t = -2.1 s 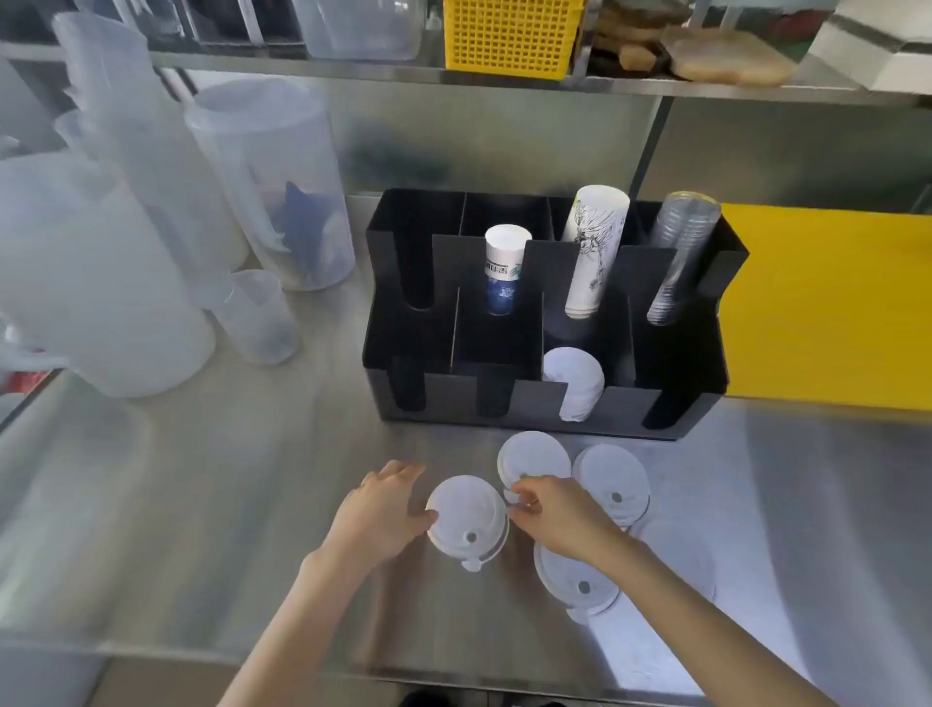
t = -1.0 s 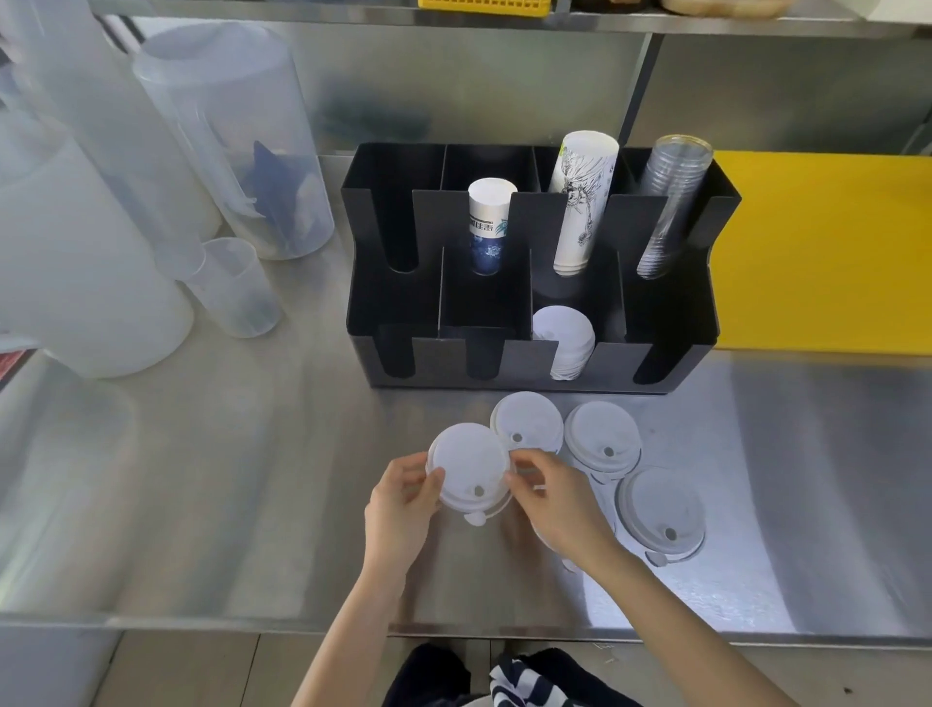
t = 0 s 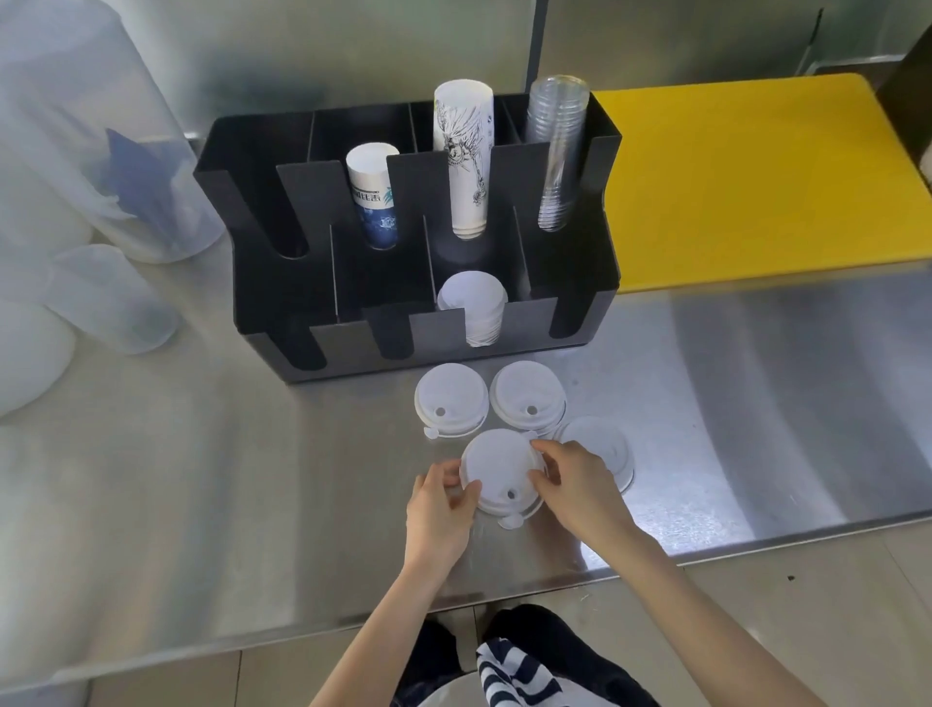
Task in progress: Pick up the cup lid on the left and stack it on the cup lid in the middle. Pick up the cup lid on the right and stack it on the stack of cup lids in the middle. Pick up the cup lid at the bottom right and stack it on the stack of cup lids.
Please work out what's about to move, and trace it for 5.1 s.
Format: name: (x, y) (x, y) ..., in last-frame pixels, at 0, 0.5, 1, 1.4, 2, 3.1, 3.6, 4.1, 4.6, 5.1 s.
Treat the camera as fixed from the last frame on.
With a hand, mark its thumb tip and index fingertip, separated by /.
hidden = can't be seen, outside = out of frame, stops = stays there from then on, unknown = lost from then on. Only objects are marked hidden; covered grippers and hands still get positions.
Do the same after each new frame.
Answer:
white plastic cup lid: (599, 450) (599, 450) (599, 450) (594, 454) (523, 450) (499, 472) (503, 476) (503, 476) (503, 476) hidden
white plastic cup lid: (527, 396) (527, 396) (527, 396) (527, 396) (527, 396) (527, 396) (533, 392) (535, 381) (517, 400) (497, 463)
left hand: (479, 480)/(472, 465) (475, 465)/(458, 436) (580, 468)/(560, 402) (583, 471)/(565, 417) (494, 451)/(489, 417) (476, 450)/(454, 406) (528, 413)/(501, 351) (526, 396)/(506, 341) (514, 433)/(481, 376) (500, 489)/(465, 429)
right hand: (530, 464)/(526, 434) (526, 455)/(530, 423) (618, 435)/(630, 408) (616, 445)/(620, 420) (555, 445)/(548, 415) (535, 429)/(529, 402) (543, 395)/(555, 367) (547, 383)/(553, 357) (538, 401)/(539, 381) (519, 463)/(521, 435)

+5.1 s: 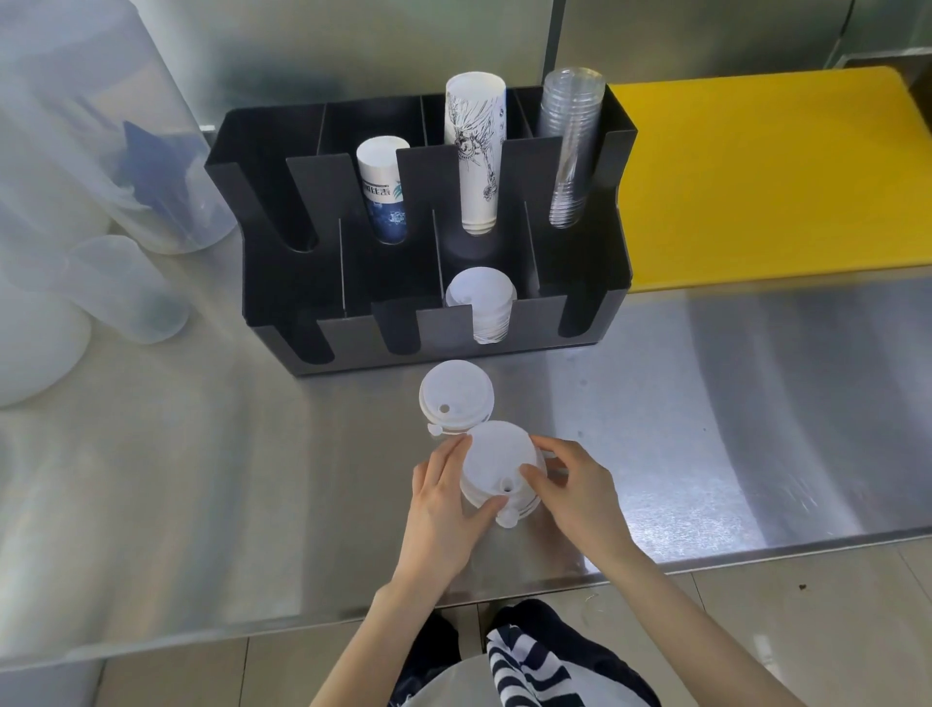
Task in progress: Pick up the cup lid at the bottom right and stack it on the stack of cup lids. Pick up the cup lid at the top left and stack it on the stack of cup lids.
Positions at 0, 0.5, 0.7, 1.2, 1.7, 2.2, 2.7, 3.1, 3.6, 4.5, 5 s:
white plastic cup lid: (456, 395) (456, 395) (456, 395) (456, 395) (456, 395) (454, 390) (458, 387) (487, 441) (492, 459) (495, 458) (491, 447)
left hand: (503, 488)/(469, 426) (504, 495)/(472, 434) (500, 493)/(471, 430) (494, 487)/(475, 421) (447, 423)/(433, 392) (430, 395)/(436, 402) (428, 389)/(425, 389) (463, 447)/(456, 445) (466, 466)/(462, 463) (464, 455)/(461, 448) (463, 443)/(453, 442)
right hand: (523, 462)/(526, 434) (526, 466)/(530, 434) (524, 464)/(530, 429) (522, 468)/(528, 438) (504, 407)/(511, 384) (479, 394)/(477, 398) (494, 382)/(484, 357) (528, 433)/(508, 408) (531, 450)/(515, 423) (531, 455)/(525, 433) (527, 432)/(520, 413)

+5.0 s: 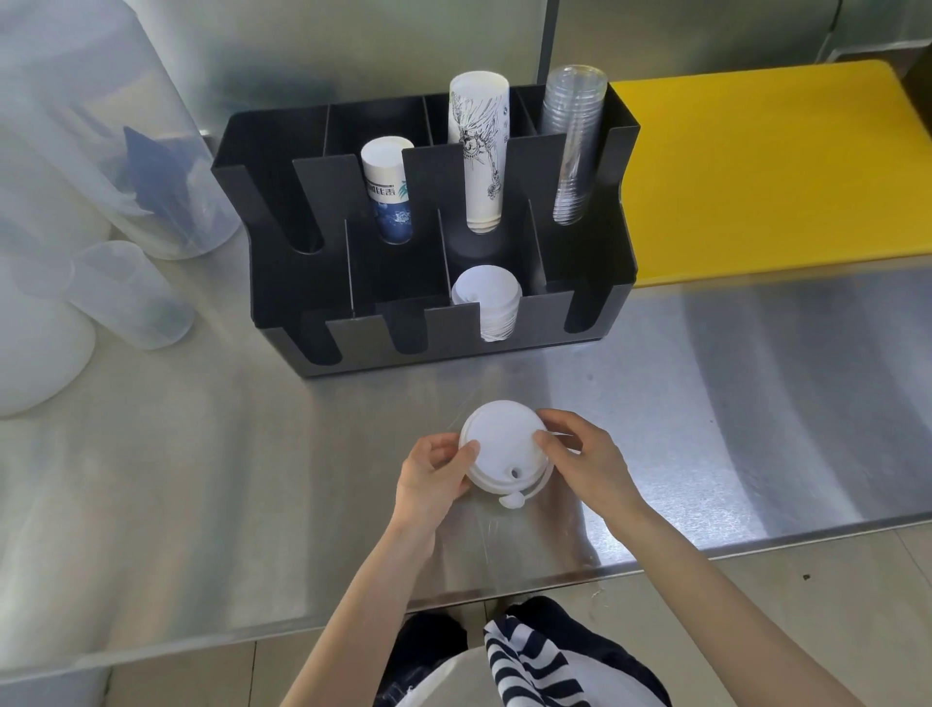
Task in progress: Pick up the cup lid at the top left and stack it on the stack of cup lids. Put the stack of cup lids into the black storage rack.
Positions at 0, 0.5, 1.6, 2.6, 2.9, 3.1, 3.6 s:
white plastic cup lid: (505, 443) (484, 413) (481, 347) (495, 249) (495, 264) (495, 274) (496, 276)
white plastic cup lid: (508, 458) (489, 425) (486, 361) (497, 265) (496, 278) (497, 286) (498, 289)
left hand: (475, 441)/(465, 439) (451, 416)/(447, 402) (488, 392)/(439, 311) (498, 273)/(469, 208) (497, 286)/(468, 221) (496, 288)/(463, 244) (497, 292)/(466, 234)
right hand: (538, 428)/(530, 410) (499, 454)/(491, 466) (491, 392)/(487, 402) (489, 296)/(485, 298) (489, 310)/(485, 315) (491, 318)/(488, 322) (490, 315)/(486, 327)

